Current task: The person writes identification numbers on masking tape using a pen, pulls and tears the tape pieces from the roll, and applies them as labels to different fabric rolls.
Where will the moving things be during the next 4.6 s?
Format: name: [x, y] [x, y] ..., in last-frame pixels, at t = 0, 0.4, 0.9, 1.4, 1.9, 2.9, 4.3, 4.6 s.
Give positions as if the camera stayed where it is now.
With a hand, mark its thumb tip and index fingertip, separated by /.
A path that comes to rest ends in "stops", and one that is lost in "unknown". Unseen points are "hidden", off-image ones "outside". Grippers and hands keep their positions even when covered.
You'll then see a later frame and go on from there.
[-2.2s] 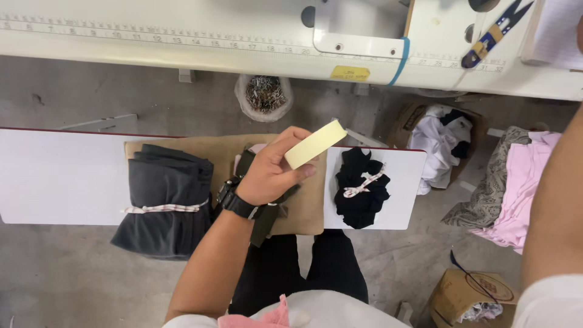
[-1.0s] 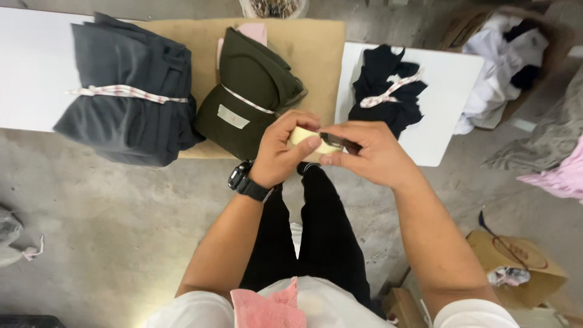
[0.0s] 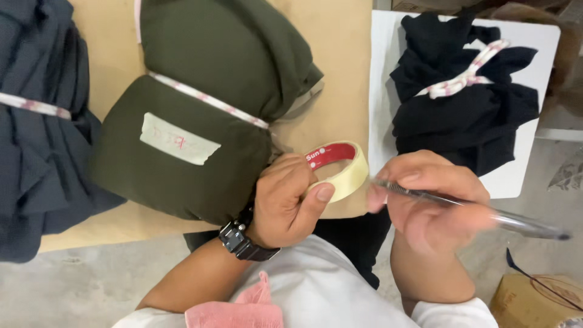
masking tape roll: [333, 170] [326, 182] [325, 186] stops
black ballpoint pen: [469, 209] [444, 231] [411, 283] [441, 233] [438, 233] [443, 227] [429, 209] [430, 212]
left hand: [325, 190]/[304, 205] [325, 196]/[297, 211] [323, 200]/[295, 211] [329, 201]/[336, 183] [330, 203]/[308, 208] [329, 200]/[308, 207] [329, 202]/[290, 209] [329, 200]/[292, 208]
right hand: [493, 223]/[407, 186] [396, 226]/[388, 204] [412, 324]/[387, 272] [367, 203]/[393, 212] [361, 194]/[386, 210] [369, 189]/[391, 212] [360, 184]/[381, 210] [362, 187]/[387, 203]

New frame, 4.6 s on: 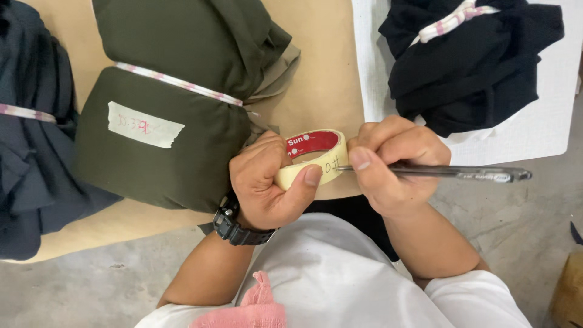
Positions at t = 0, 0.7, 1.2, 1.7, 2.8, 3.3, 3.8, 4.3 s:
black ballpoint pen: [435, 171] [436, 166] [428, 182] [426, 183] [426, 177] [427, 164] [423, 171] [426, 176]
left hand: [316, 172]/[282, 186] [302, 182]/[312, 173] [300, 179]/[290, 190] [299, 178]/[290, 190] [293, 177]/[285, 191] [296, 180]/[286, 187] [294, 181]/[289, 186] [299, 184]/[278, 193]
right hand: [354, 154]/[385, 168] [364, 153]/[385, 162] [349, 164]/[377, 174] [346, 154]/[371, 175] [349, 153]/[372, 171] [353, 155]/[381, 160] [350, 157]/[375, 166] [356, 157]/[380, 168]

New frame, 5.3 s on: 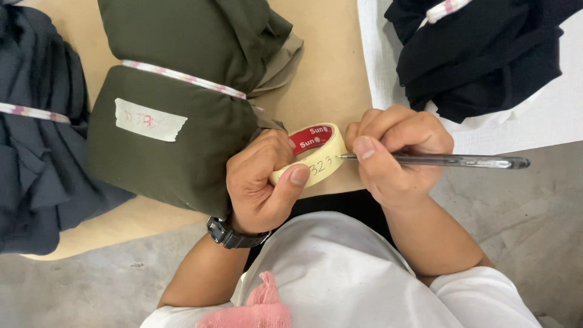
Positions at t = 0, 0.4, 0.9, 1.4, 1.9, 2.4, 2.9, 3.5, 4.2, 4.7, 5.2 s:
masking tape roll: [311, 155] [310, 154] [311, 156] [311, 155] [311, 153] [314, 155] [337, 159] [342, 153] [335, 156] [333, 156] [345, 160]
black ballpoint pen: [435, 159] [434, 163] [437, 148] [431, 147] [428, 147] [482, 175] [441, 205] [441, 198] [390, 261] [408, 249] [411, 229]
left hand: [301, 170]/[282, 187] [300, 169]/[281, 186] [298, 169]/[276, 187] [292, 166]/[272, 186] [292, 167]/[275, 185] [285, 172]/[283, 184] [336, 197]/[348, 164] [332, 190]/[346, 155] [352, 195]/[368, 154] [348, 193]/[359, 154] [325, 203]/[347, 182]
right hand: [359, 145]/[389, 157] [355, 146]/[384, 161] [366, 139]/[390, 149] [358, 140]/[380, 153] [355, 139]/[379, 151] [454, 155]/[414, 163] [352, 194]/[369, 157] [362, 185]/[377, 141] [375, 190]/[375, 179] [372, 191]/[371, 177] [394, 169]/[391, 168]

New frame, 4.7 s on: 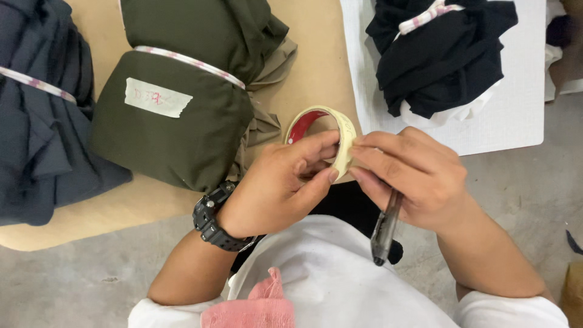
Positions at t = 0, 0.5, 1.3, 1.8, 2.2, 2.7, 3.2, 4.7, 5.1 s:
masking tape roll: [321, 143] [332, 146] [318, 166] [314, 162] [326, 140] [329, 122] [325, 121] [307, 119] [307, 119]
black ballpoint pen: [387, 224] [389, 207] [486, 220] [562, 203] [539, 209] [456, 177] [470, 211] [552, 113] hidden
masking tape label marked 3234 A: hidden hidden [406, 154] [440, 135] [420, 157] [403, 143] [394, 158] [404, 120] hidden
left hand: [334, 178]/[344, 143] [312, 188]/[333, 168] [338, 212]/[332, 201] [324, 205]/[317, 194] [376, 190]/[371, 129] [343, 150]/[358, 145] [349, 144]/[355, 146] [382, 113]/[406, 88] [466, 296]/[482, 292]
right hand: [355, 173]/[354, 161] [374, 152]/[371, 153] [453, 136]/[456, 138] [534, 117]/[530, 107] [485, 162]/[482, 159] [442, 154]/[436, 158] [423, 170]/[444, 153] [443, 118]/[426, 106] unknown

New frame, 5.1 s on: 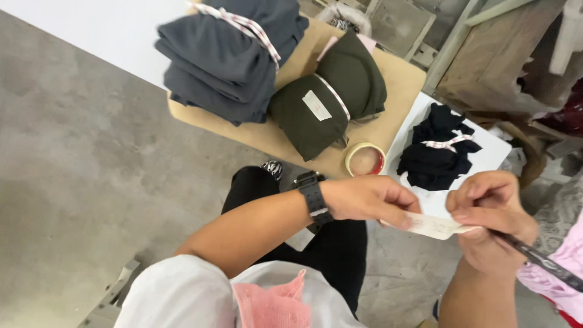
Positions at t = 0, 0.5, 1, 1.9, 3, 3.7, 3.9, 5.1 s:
black ballpoint pen: [533, 254] [440, 197] outside [321, 33] [328, 79] [327, 136] [325, 165] [450, 269]
masking tape label marked 3234 A: [435, 226] [320, 173] outside [274, 18] stops
olive green fabric bundle: [330, 97] [330, 97] [330, 97] [330, 97] [330, 97] [330, 97] [330, 97] [353, 105]
left hand: [411, 231]/[412, 234] [300, 161]/[294, 180] outside/[232, 6] [248, 13]/[238, 24] [240, 11]/[229, 10] outside outside [367, 151]/[388, 110]
right hand: [466, 234]/[461, 221] [365, 212]/[356, 209] outside/[275, 18] [299, 41]/[316, 50] [306, 78]/[315, 88] [303, 131]/[314, 136] [304, 163]/[310, 166] [427, 261]/[431, 257]

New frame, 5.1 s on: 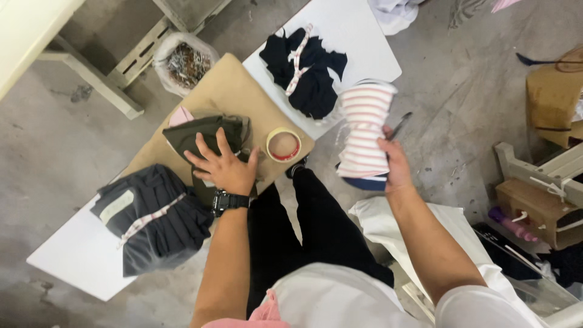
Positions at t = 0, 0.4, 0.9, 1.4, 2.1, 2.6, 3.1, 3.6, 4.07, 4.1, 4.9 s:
masking tape roll: [283, 145] [283, 145] [283, 145] [281, 152] [304, 203] [299, 261] [278, 282] [264, 297] [261, 303] [266, 303] outside
black ballpoint pen: [399, 126] [396, 89] [349, 170] [304, 150] [361, 190] [369, 321] outside [363, 327] [410, 257] [418, 252] outside
olive green fabric bundle: [211, 151] [203, 151] [187, 143] [189, 150] stops
pink and white striped fabric bundle: [365, 133] [365, 73] [368, 79] stops
left hand: [255, 154]/[220, 136] [235, 165]/[206, 133] [237, 149]/[209, 122] [272, 146]/[274, 136] [298, 188]/[310, 187] [303, 248]/[307, 246] [296, 275]/[304, 270] [284, 294]/[289, 291] [277, 297]/[288, 291] [280, 297]/[292, 292] outside/[288, 316]
right hand: [378, 144]/[380, 134] [381, 88]/[380, 96] [340, 174]/[344, 180] [306, 156]/[296, 151] [366, 191]/[359, 188] outside outside outside [409, 267]/[401, 257] [416, 262]/[406, 252] outside

